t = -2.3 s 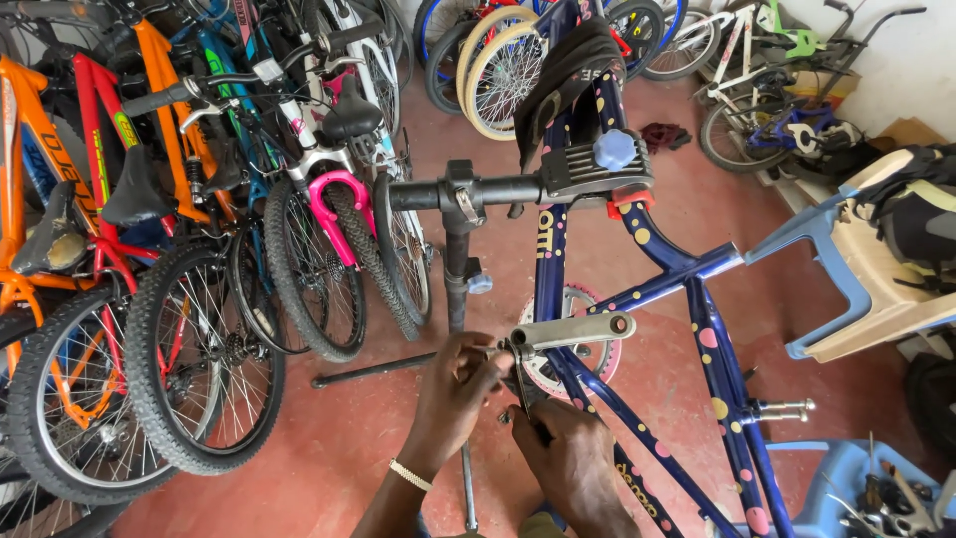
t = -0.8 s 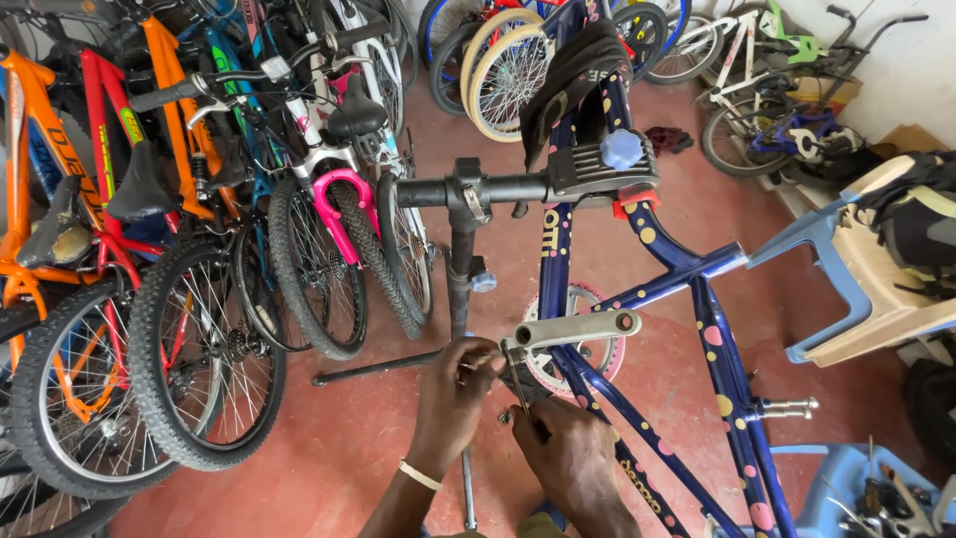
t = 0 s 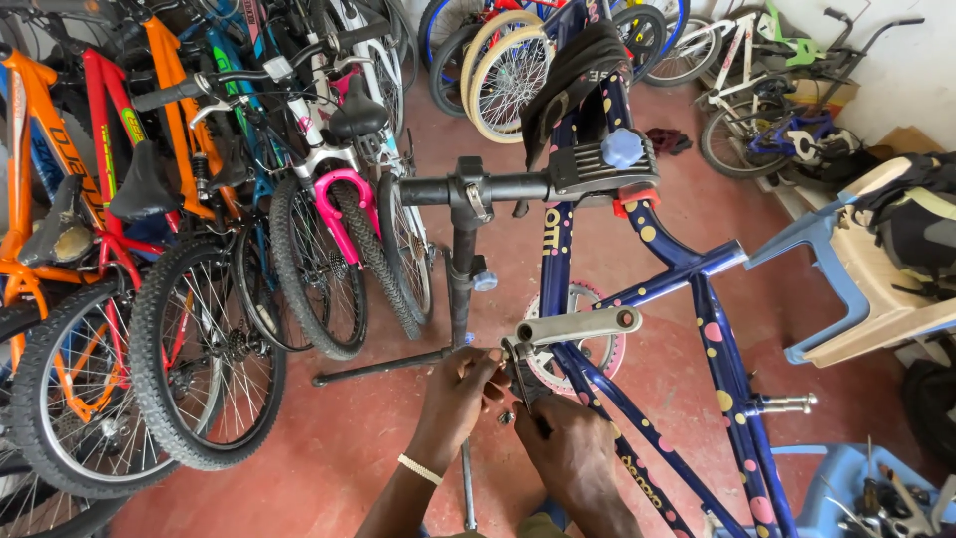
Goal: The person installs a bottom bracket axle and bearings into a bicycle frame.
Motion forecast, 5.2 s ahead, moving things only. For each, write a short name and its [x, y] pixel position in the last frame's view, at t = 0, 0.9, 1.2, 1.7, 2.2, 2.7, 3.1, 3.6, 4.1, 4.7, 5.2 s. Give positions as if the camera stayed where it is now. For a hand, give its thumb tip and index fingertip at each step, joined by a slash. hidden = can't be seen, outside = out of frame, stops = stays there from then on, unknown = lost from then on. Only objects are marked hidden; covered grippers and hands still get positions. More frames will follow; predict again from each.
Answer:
black-handled crank puller: [521, 380] [519, 382] [520, 383] [520, 384] [518, 382] [522, 381] [520, 380] [469, 374] [482, 347] [498, 337] [500, 348]
small metal socket: hidden hidden hidden hidden hidden hidden hidden [537, 431] [514, 348] [527, 338] hidden
left hand: [493, 358]/[504, 364] [498, 362]/[479, 362] [501, 371]/[504, 361] [494, 365]/[503, 356] [494, 376]/[495, 358] [498, 360]/[507, 365] [500, 375]/[501, 360] [456, 338]/[460, 320] [496, 344]/[495, 309] [495, 331]/[510, 290] [508, 350]/[520, 322]
right hand: [523, 414]/[537, 431] [523, 415]/[541, 433] [519, 413]/[536, 440] [522, 416]/[537, 439] [522, 414]/[536, 437] [526, 415]/[539, 437] [520, 412]/[539, 440] [542, 390]/[513, 387] [528, 340]/[510, 341] [515, 333]/[514, 317] [520, 350]/[514, 333]

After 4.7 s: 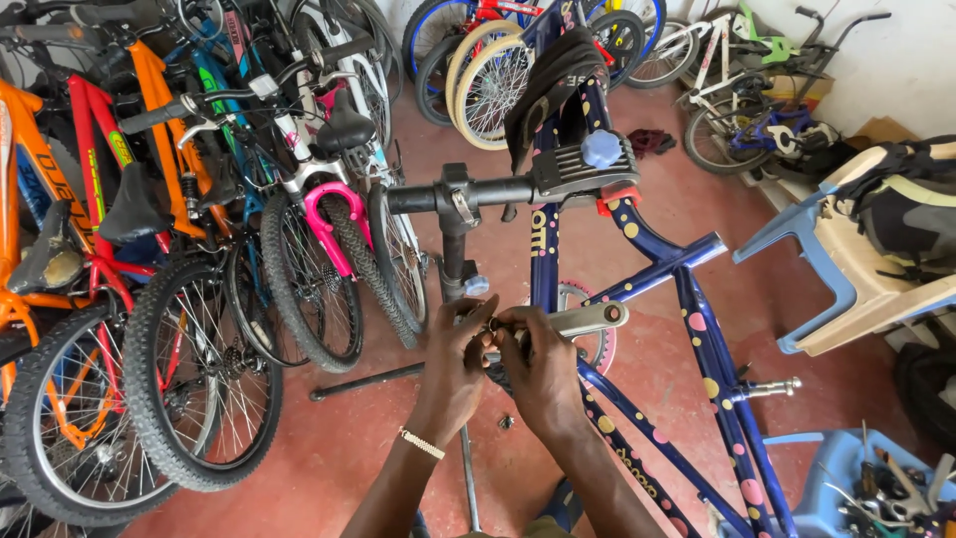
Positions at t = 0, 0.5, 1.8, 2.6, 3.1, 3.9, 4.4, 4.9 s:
silver crank arm: [584, 320] [584, 320] [570, 332] [567, 332] [568, 330] [564, 334] [567, 334] [573, 333]
black-handled crank puller: [488, 338] [491, 348] [511, 338] [504, 338] [495, 333] [490, 334] [501, 388] [498, 334]
left hand: [485, 332]/[498, 291] [498, 350]/[509, 321] [512, 337]/[520, 316] [499, 335]/[503, 305] [502, 330]/[499, 310] [504, 332]/[493, 313] [513, 324]/[499, 329] [510, 337]/[494, 314]
right hand: [504, 332]/[502, 317] [509, 348]/[503, 332] [600, 332]/[591, 346] [598, 329]/[591, 343] [600, 334]/[592, 345] [600, 336]/[593, 353] [597, 336]/[592, 351] [599, 330]/[594, 344]

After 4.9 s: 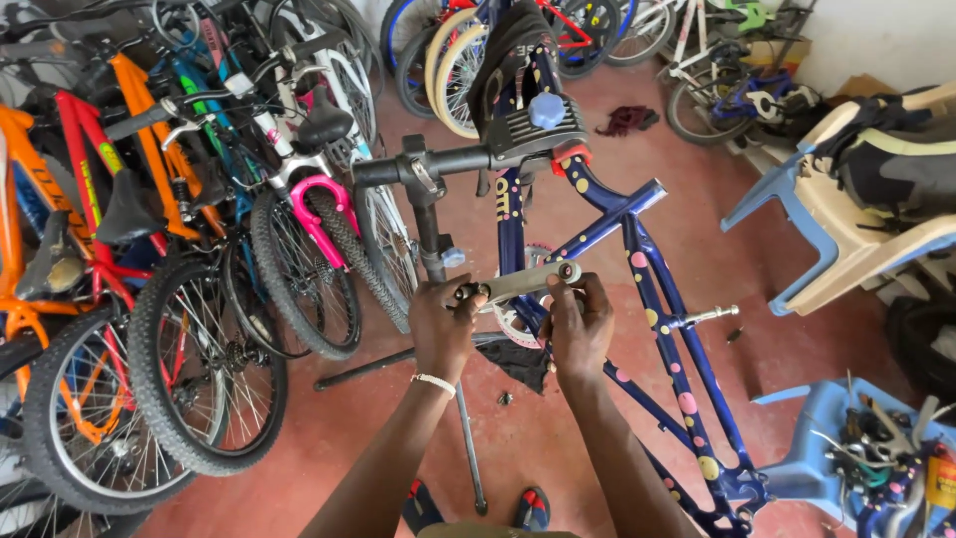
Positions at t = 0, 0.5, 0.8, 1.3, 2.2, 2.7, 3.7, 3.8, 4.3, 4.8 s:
silver crank arm: [530, 279] [532, 278] [534, 276] [534, 277] [532, 278] [528, 273] [550, 260] [556, 262] [566, 263] [566, 263]
black-handled crank puller: [469, 294] [478, 291] [465, 254] [506, 318] [473, 292] [510, 283] [522, 273] [520, 278] [535, 277] [536, 284]
pink chainring with crank: [532, 296] [532, 296] [532, 296] [532, 296] [532, 296] [532, 296] [544, 320] [547, 319] [562, 312] [562, 312]
small metal socket: hidden hidden hidden hidden hidden hidden hidden hidden [543, 323] [496, 358]
left hand: [480, 295]/[466, 276] [481, 282]/[478, 261] [485, 288]/[450, 244] [477, 303]/[499, 299] [453, 272]/[463, 299] [475, 285]/[483, 261] [488, 288]/[509, 277] [493, 288]/[517, 278] [508, 294]/[521, 270] [510, 296]/[507, 304]
right hand: [558, 278]/[556, 292] [561, 275]/[558, 290] [561, 275]/[558, 289] [560, 276]/[557, 290] [560, 275]/[559, 291] [556, 275]/[555, 289] [566, 227]/[565, 240] [567, 224]/[568, 235] [574, 298]/[552, 283] [534, 321]/[519, 325]

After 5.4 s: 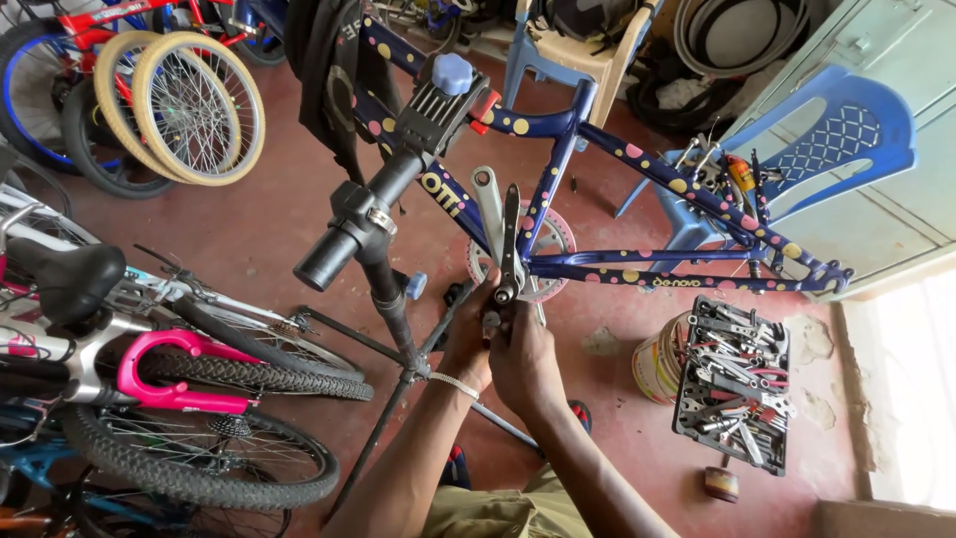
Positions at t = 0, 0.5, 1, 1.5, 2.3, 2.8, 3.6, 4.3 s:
silver crank arm: [491, 214] [491, 214] [493, 219] [473, 273] [523, 285] [543, 226] [572, 260] [541, 304]
black-handled crank puller: [508, 248] [509, 247] [509, 290] [513, 301] [523, 308] [534, 299] [530, 308] [534, 310]
left hand: [495, 263]/[498, 291] [491, 273]/[497, 293] [475, 224]/[472, 274] [450, 251]/[441, 259] [550, 250]/[496, 286] [484, 235]/[481, 255] [521, 274]/[506, 258] [482, 361]/[461, 388]
right hand: [498, 331]/[507, 318] [521, 327]/[527, 294] [518, 285]/[518, 281] [516, 311]/[521, 300] [516, 303]/[534, 326] [531, 315]/[540, 290] [521, 311]/[541, 326] [523, 309]/[561, 343]

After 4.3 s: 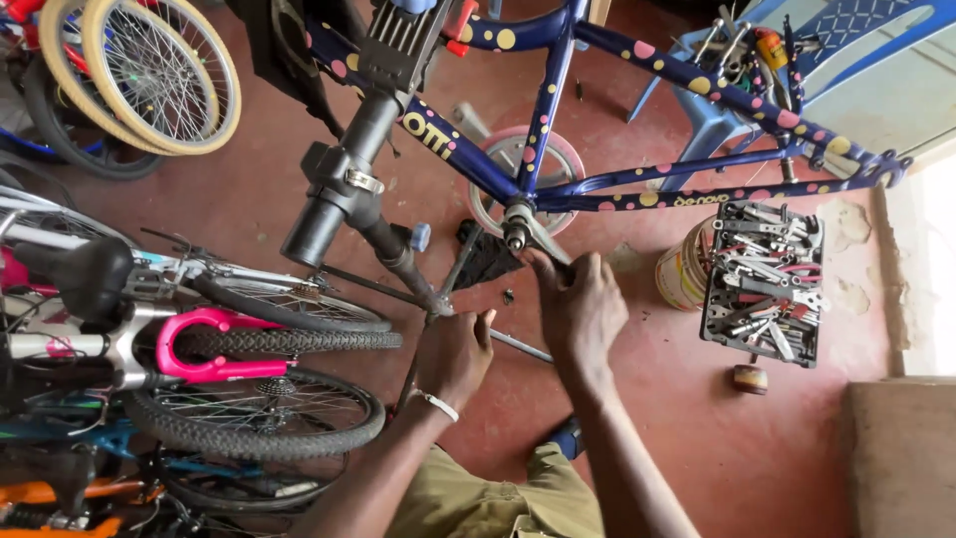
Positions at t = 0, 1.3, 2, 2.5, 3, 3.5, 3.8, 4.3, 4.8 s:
silver crank arm: [547, 244] [543, 248] [560, 259] [475, 165] [577, 248] [488, 159] [503, 260] [532, 268] [482, 169]
left hand: [491, 315]/[474, 344] [478, 269]/[490, 251] [511, 249]/[544, 273] [501, 214]/[519, 167] [483, 293]/[492, 291] [491, 209]/[520, 163] [474, 294]/[476, 266] [537, 248]/[526, 291] [528, 247]/[533, 242]
right hand: [526, 255]/[571, 284] [551, 259]/[575, 297] [543, 271]/[583, 299] [545, 265]/[580, 290] [542, 262]/[576, 294] [540, 268]/[567, 295] [531, 269]/[550, 305] [532, 273]/[553, 315] [537, 269]/[545, 313]

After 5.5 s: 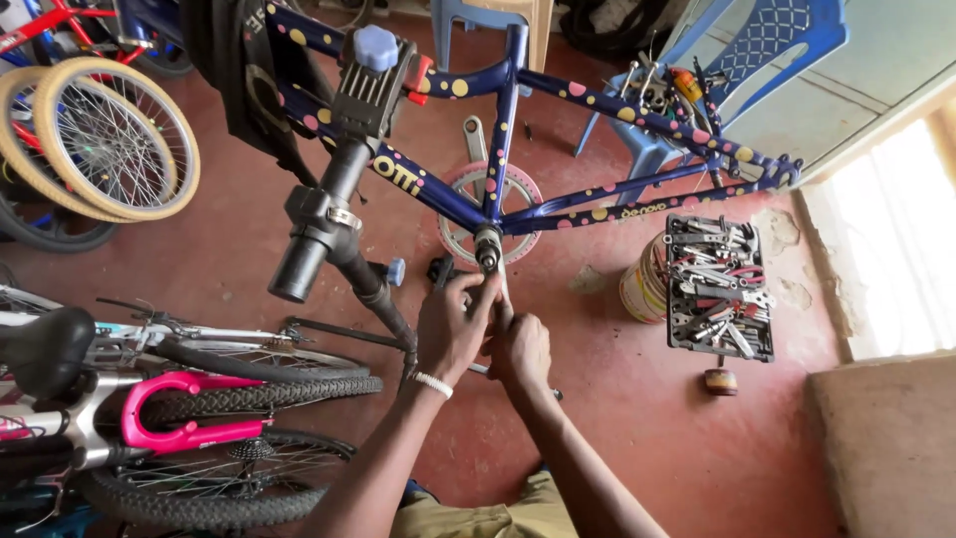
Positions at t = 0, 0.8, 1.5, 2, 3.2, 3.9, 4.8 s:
silver crank arm: [497, 291] [443, 209] [489, 304] [488, 298] [456, 277] [465, 281] [453, 282]
black-handled crank puller: [496, 276] [503, 278] [496, 280] [498, 275] [520, 246] [508, 260] [445, 267]
left hand: [509, 277]/[492, 295] [458, 233]/[468, 214] [487, 289]/[489, 314] [484, 320]/[492, 327] [414, 288]/[415, 296] [428, 301]/[424, 298] [440, 293]/[409, 282]
right hand: [496, 299]/[486, 346] [513, 288]/[530, 322] [500, 294]/[513, 327] [498, 284]/[500, 314] [527, 238]/[529, 233] [522, 284]/[524, 286] [485, 267]/[483, 251]

